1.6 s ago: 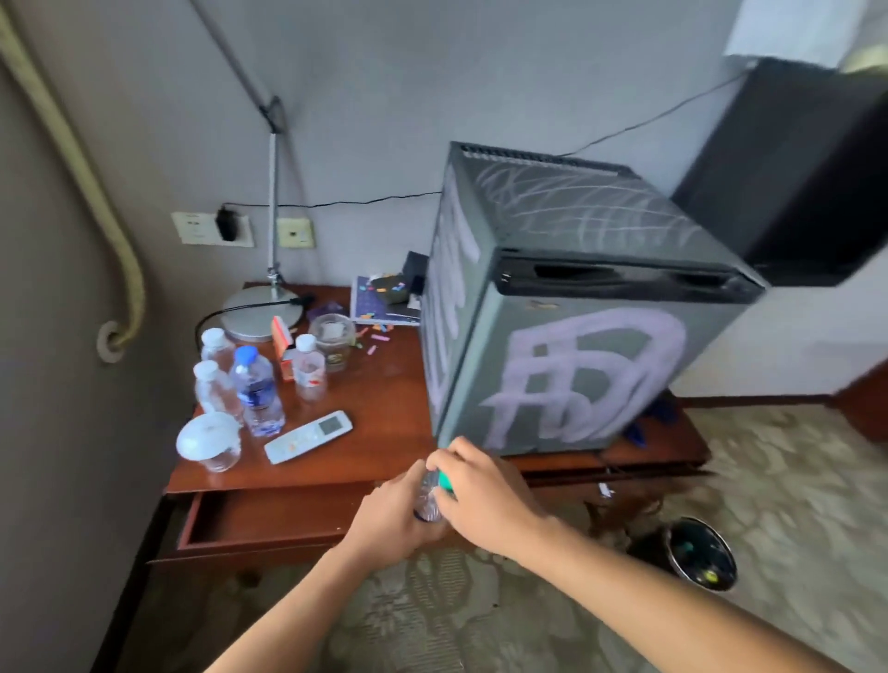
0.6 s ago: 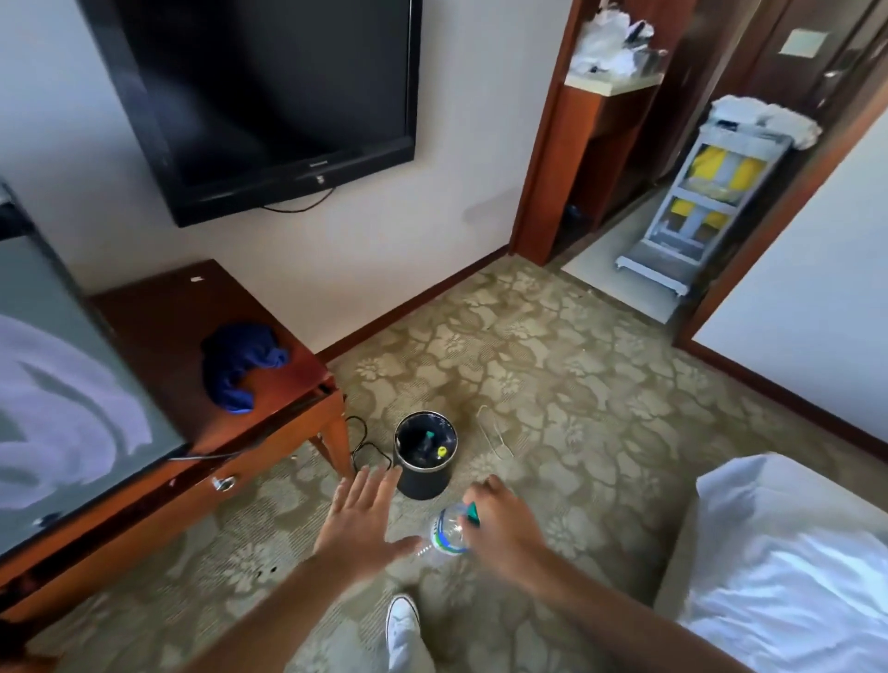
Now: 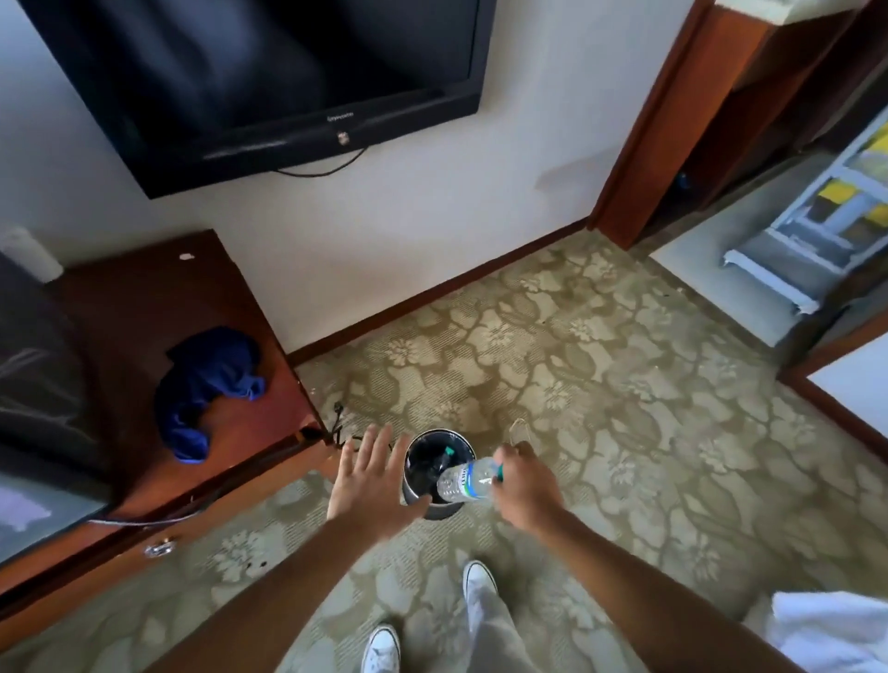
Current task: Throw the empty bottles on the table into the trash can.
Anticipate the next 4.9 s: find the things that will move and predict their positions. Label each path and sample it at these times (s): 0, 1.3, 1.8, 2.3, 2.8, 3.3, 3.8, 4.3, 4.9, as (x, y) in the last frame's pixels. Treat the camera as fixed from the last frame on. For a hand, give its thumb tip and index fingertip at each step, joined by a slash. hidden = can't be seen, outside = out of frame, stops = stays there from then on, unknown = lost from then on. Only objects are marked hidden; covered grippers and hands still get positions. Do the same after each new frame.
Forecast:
clear bottle with green cap: (469, 480) (419, 465) stops
left hand: (432, 487)/(402, 423) (428, 438)/(403, 406) (451, 408)/(405, 375) (457, 547)/(349, 527) unknown
right hand: (499, 476)/(500, 457) (440, 440)/(440, 421) (458, 392)/(453, 359) (473, 548)/(429, 488) outside unknown

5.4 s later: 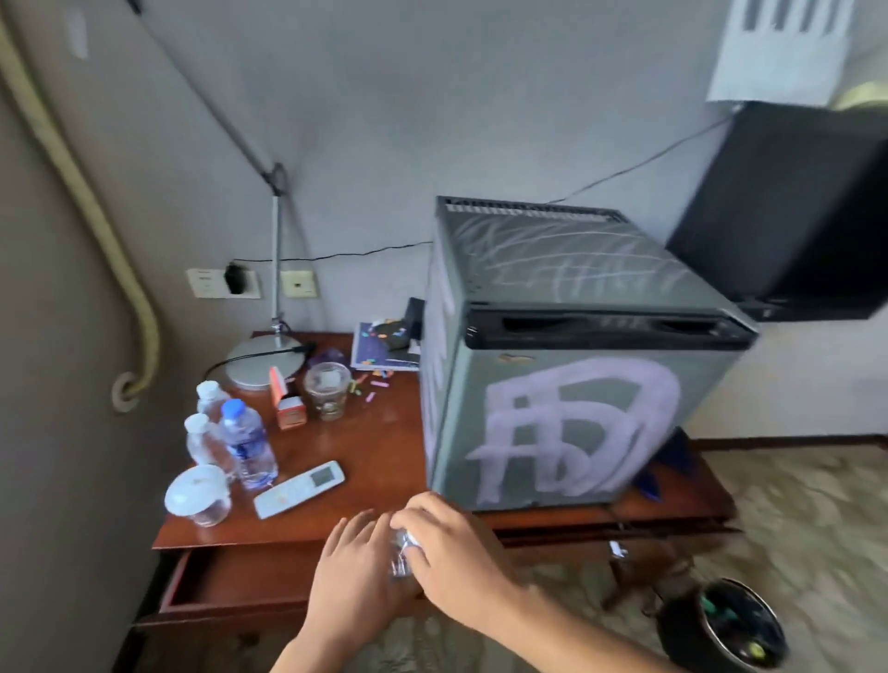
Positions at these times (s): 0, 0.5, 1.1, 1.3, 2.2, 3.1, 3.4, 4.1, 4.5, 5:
small white-capped bottle with red label: (402, 554) outside outside (848, 620) (745, 653) stops
left hand: (417, 584)/(403, 539) outside outside/(824, 598) (867, 609)/(816, 555) (786, 620)/(764, 570) outside outside outside outside (283, 521)/(193, 494)
right hand: (415, 539)/(398, 528) outside outside outside (787, 641)/(792, 617) outside outside outside outside (337, 446)/(347, 412)

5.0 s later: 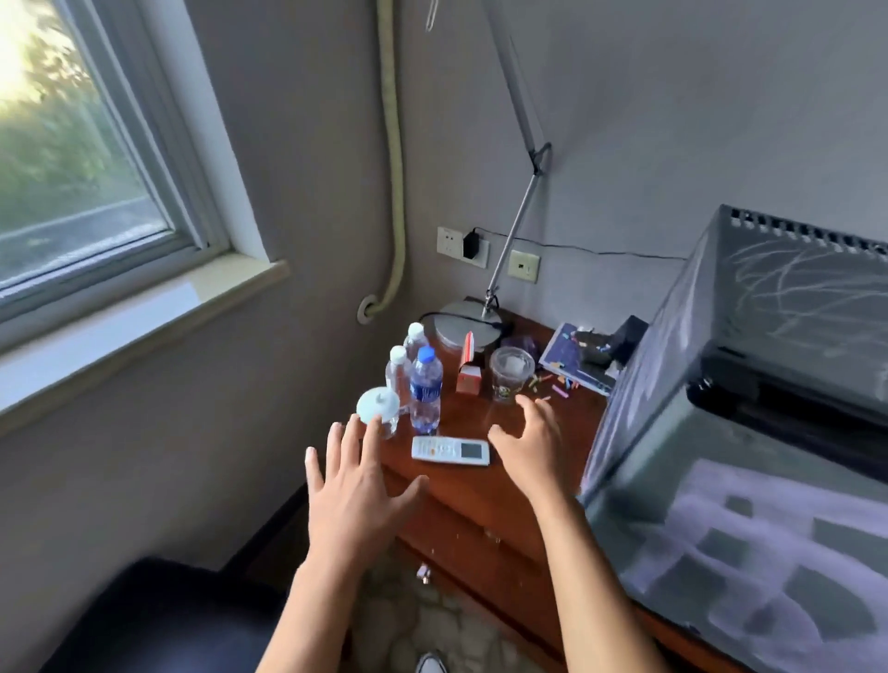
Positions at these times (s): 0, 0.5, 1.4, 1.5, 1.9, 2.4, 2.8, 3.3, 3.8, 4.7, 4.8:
clear plastic cup: (509, 373) (512, 366) (420, 532) (414, 606) outside hidden hidden outside outside hidden hidden
left hand: (422, 472)/(371, 408) (415, 423)/(382, 382) (398, 627)/(379, 512) outside/(405, 552) outside unknown
right hand: (494, 431)/(517, 403) (486, 390)/(495, 347) (399, 577)/(420, 491) outside/(413, 548) outside unknown

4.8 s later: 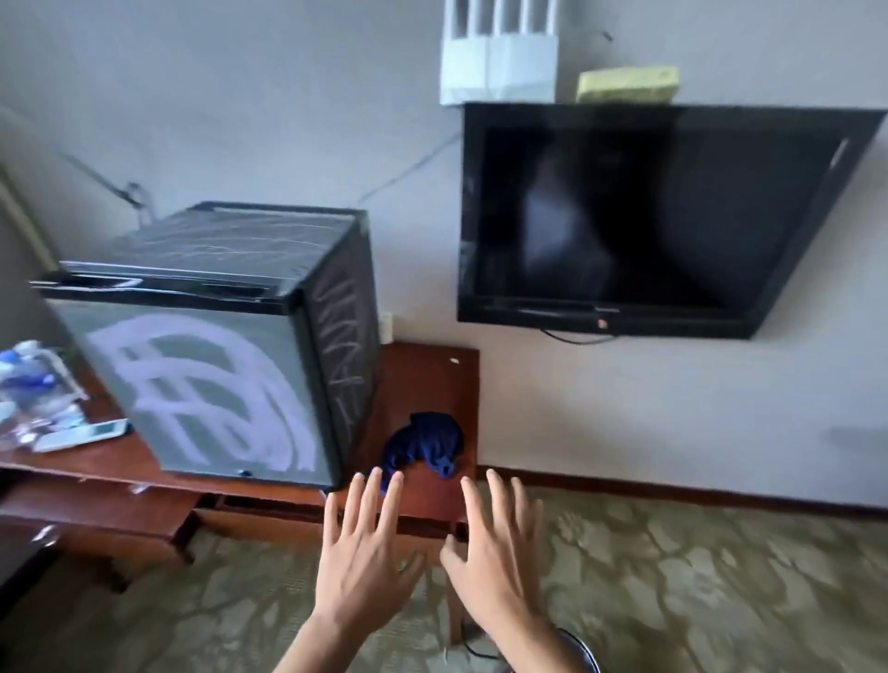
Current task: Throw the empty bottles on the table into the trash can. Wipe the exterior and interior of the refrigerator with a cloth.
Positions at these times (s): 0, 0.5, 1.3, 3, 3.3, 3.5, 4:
blue cloth: (425, 444) (425, 444) (425, 444) (414, 446) (398, 414) (383, 383) (267, 269)
left hand: (424, 562)/(394, 485) outside outside (397, 445)/(399, 436) unknown
right hand: (451, 556)/(465, 494) outside/(312, 655) outside/(80, 621) (431, 443)/(427, 428) unknown

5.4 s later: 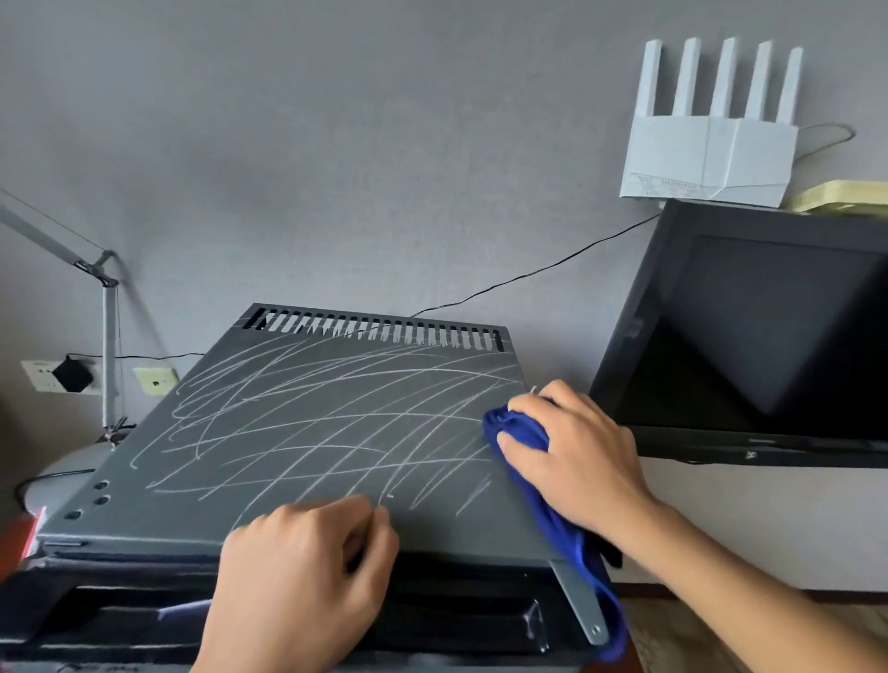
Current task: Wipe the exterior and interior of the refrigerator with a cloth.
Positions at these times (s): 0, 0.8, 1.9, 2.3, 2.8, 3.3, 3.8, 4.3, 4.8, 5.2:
blue cloth: (544, 500) (521, 382) (522, 418) (507, 364) (506, 473) (512, 580) (499, 373) (494, 376) (498, 586) (499, 603)
left hand: (382, 520)/(327, 556) (377, 528)/(319, 564) (318, 506)/(258, 533) (307, 508)/(250, 532) (299, 513)/(241, 543) (295, 525)/(245, 557) (307, 513)/(254, 535) (303, 511)/(244, 534) (311, 494)/(265, 530) (306, 501)/(262, 534)
right hand: (504, 432)/(508, 406) (491, 347)/(486, 337) (462, 358)/(473, 348) (459, 315)/(471, 309) (445, 424)/(461, 408) (426, 488)/(445, 463) (444, 326)/(452, 316) (447, 333)/(452, 324) (418, 520)/(420, 490) (371, 480)/(421, 448)

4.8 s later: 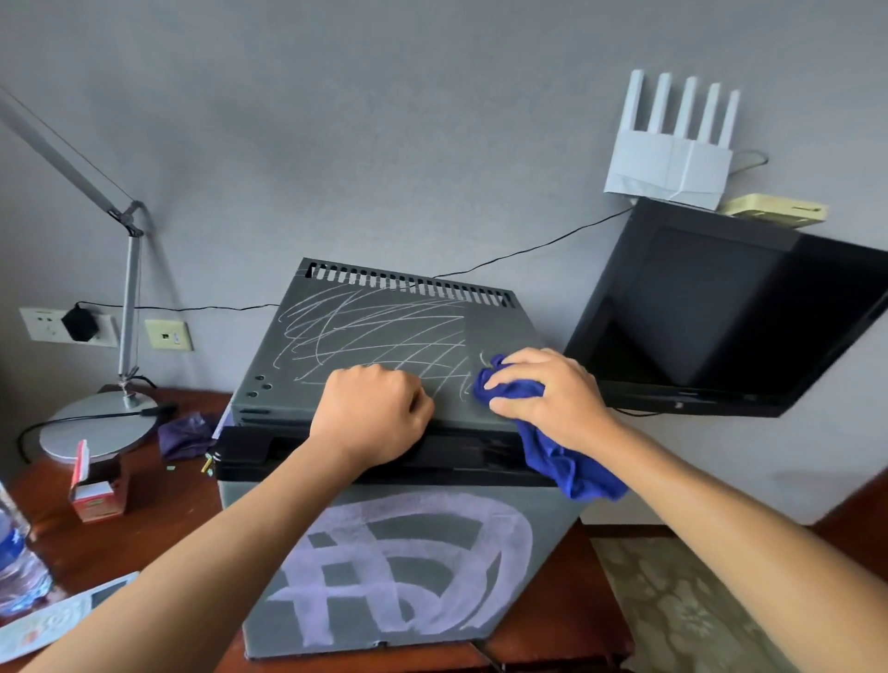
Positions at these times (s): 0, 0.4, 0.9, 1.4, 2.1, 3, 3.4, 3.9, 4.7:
blue cloth: (549, 441) (551, 450) (514, 343) (498, 324) (533, 437) (483, 318) (482, 323) (510, 416) (469, 331)
left hand: (421, 384)/(391, 408) (418, 389)/(390, 410) (410, 398)/(383, 408) (411, 397)/(382, 405) (420, 384)/(388, 406) (408, 398)/(380, 408) (408, 398)/(381, 409) (384, 380)/(350, 399) (364, 396)/(327, 411)
right hand: (492, 405)/(490, 387) (462, 376)/(483, 363) (457, 280)/(480, 292) (456, 274)/(470, 286) (467, 381)/(506, 397) (444, 274)/(460, 279) (445, 287)/(464, 296) (447, 355)/(480, 373) (426, 281)/(447, 290)

